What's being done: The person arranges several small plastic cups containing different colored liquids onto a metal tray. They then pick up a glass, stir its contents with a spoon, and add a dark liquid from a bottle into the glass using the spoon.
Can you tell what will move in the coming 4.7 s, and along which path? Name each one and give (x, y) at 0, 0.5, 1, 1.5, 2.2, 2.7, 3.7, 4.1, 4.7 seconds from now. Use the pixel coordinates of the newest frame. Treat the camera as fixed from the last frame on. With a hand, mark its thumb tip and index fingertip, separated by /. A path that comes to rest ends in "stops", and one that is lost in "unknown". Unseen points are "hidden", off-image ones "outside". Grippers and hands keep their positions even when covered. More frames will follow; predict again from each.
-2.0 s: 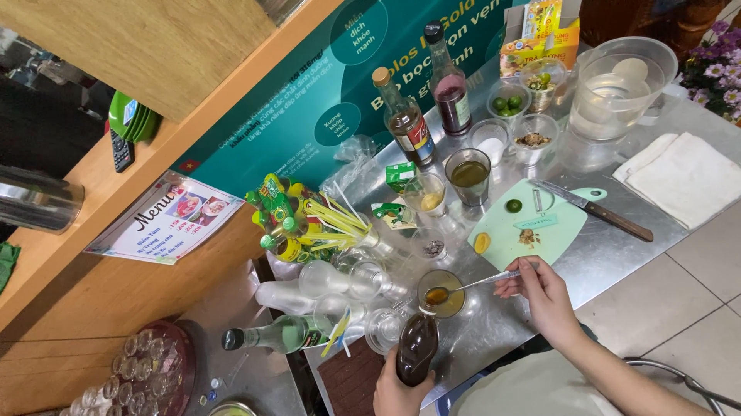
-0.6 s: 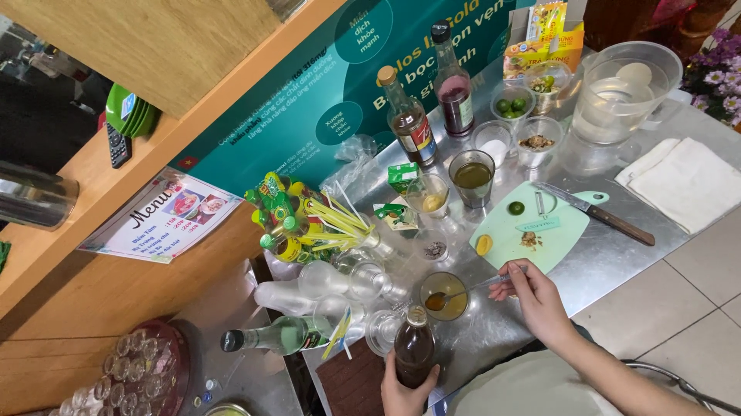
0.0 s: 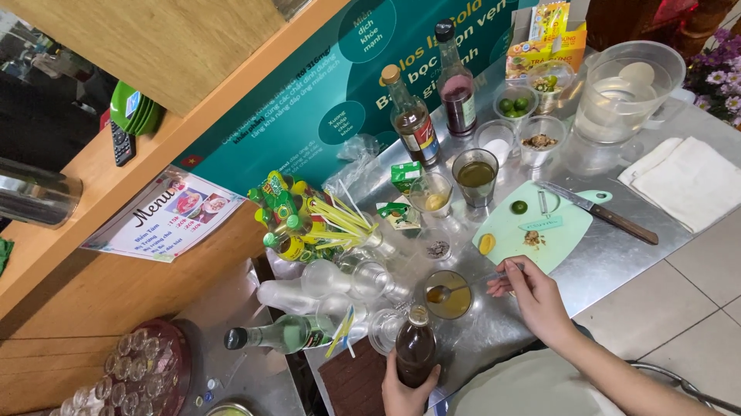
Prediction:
right hand: (509, 267)/(496, 272) (508, 266)/(496, 271) (508, 266)/(498, 269) (511, 265)/(503, 272) (526, 267)/(510, 273) stops

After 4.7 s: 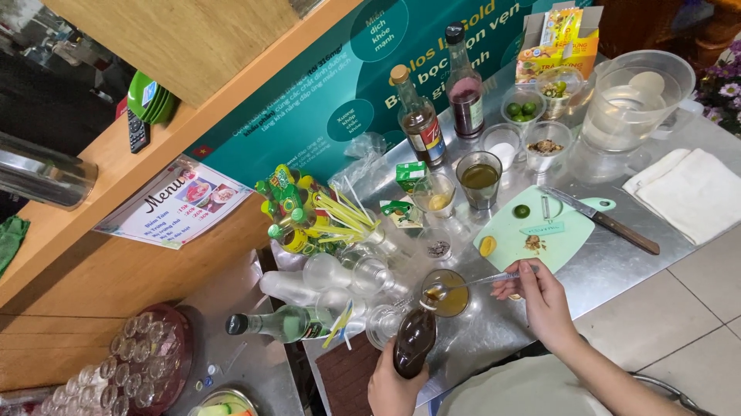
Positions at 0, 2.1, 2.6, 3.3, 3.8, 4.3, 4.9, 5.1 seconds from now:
bottle of dark brown syrup: (415, 340) (421, 342) (415, 353) (413, 355) (411, 354) (413, 349) (419, 345) (420, 345)
long metal spoon: (474, 282) (494, 277) (481, 280) (480, 287) (481, 290) (482, 295) (486, 280) (484, 281)
left hand: (426, 369)/(399, 339) (443, 363)/(406, 339) (439, 372)/(398, 350) stops
right hand: (524, 266)/(508, 274) (548, 263)/(530, 269) (524, 263)/(509, 270) (516, 267)/(503, 276) (512, 271)/(499, 280) (506, 286)/(491, 289) (531, 254)/(517, 266) (536, 255)/(519, 266)

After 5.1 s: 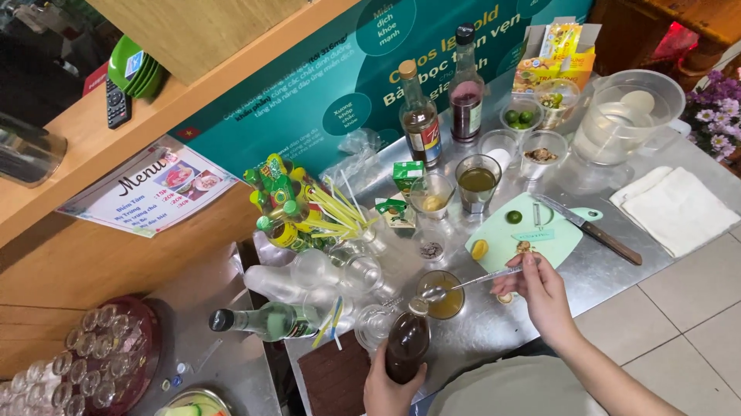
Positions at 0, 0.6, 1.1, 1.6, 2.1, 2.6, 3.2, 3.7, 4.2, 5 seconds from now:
bottle of dark brown syrup: (406, 343) (406, 343) (406, 345) (406, 343) (407, 344) (407, 343) (407, 343) (408, 343) (409, 344) (409, 368)
left hand: (425, 369)/(389, 339) (422, 370)/(390, 340) (420, 371)/(389, 340) (419, 373)/(389, 340) (420, 374)/(389, 339) (421, 373)/(390, 339) (421, 373)/(389, 339) (422, 373)/(390, 340) (429, 370)/(392, 340) (432, 377)/(398, 353)

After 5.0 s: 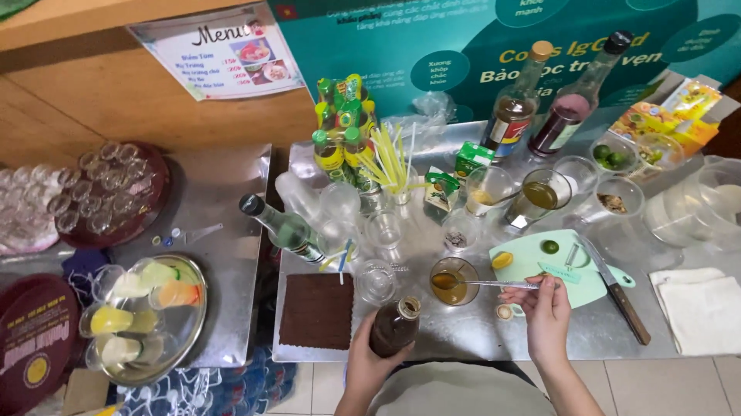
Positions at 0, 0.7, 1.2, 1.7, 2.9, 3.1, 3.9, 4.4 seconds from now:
bottle of dark brown syrup: (394, 328) (391, 325) (391, 323) (390, 327) (390, 335) (386, 342) (428, 384) (452, 356)
long metal spoon: (487, 283) (492, 276) (497, 275) (502, 276) (516, 283) (516, 275) (515, 259) (529, 255)
left hand: (412, 345)/(389, 311) (407, 342)/(384, 310) (406, 342)/(379, 308) (405, 346)/(382, 313) (406, 354)/(379, 323) (406, 357)/(375, 327) (470, 389)/(425, 375) (489, 377)/(453, 356)
right hand: (550, 278)/(531, 283) (548, 272)/(532, 277) (554, 269)/(536, 274) (560, 273)/(545, 280) (586, 286)/(565, 288) (584, 274)/(559, 274) (570, 233)/(542, 242) (580, 229)/(551, 240)

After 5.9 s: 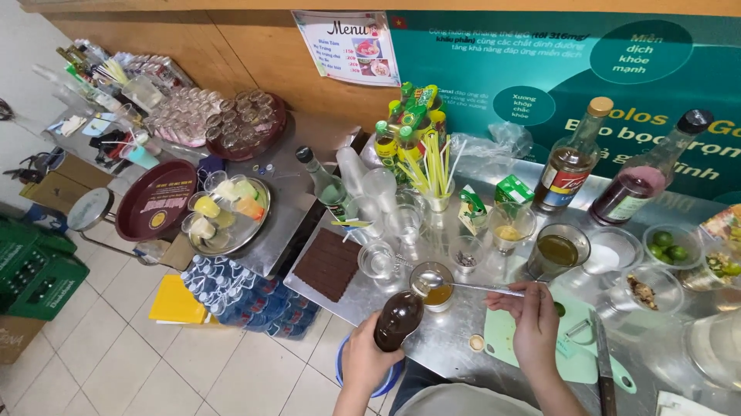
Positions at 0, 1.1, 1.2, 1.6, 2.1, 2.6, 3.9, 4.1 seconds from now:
bottle of dark brown syrup: (398, 320) (397, 318) (396, 318) (396, 317) (398, 316) (397, 317) (386, 320) (379, 326)
right hand: (534, 285)/(512, 290) (529, 284)/(508, 289) (529, 284)/(508, 289) (528, 282)/(507, 289) (529, 281)/(508, 288) (528, 282)/(508, 288) (522, 279)/(503, 284) (521, 277)/(503, 283)

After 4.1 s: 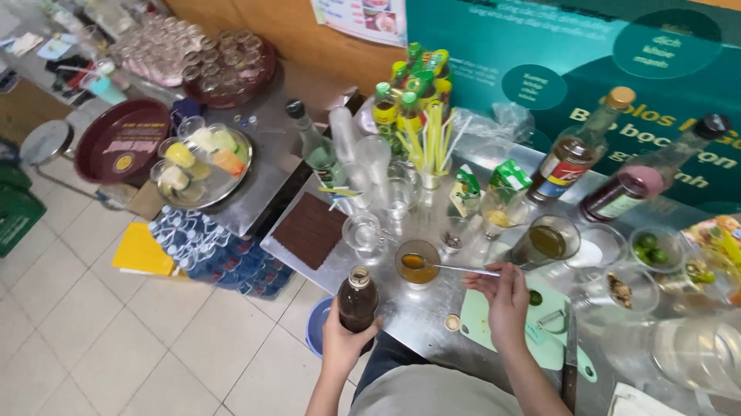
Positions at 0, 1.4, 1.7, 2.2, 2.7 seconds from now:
bottle of dark brown syrup: (358, 300) (339, 312) stops
left hand: (382, 321)/(357, 292) (366, 328)/(338, 300) stops
right hand: (508, 265)/(489, 269) (500, 255)/(482, 261) (502, 250)/(483, 258) (491, 245)/(476, 254) (489, 257)/(474, 261)

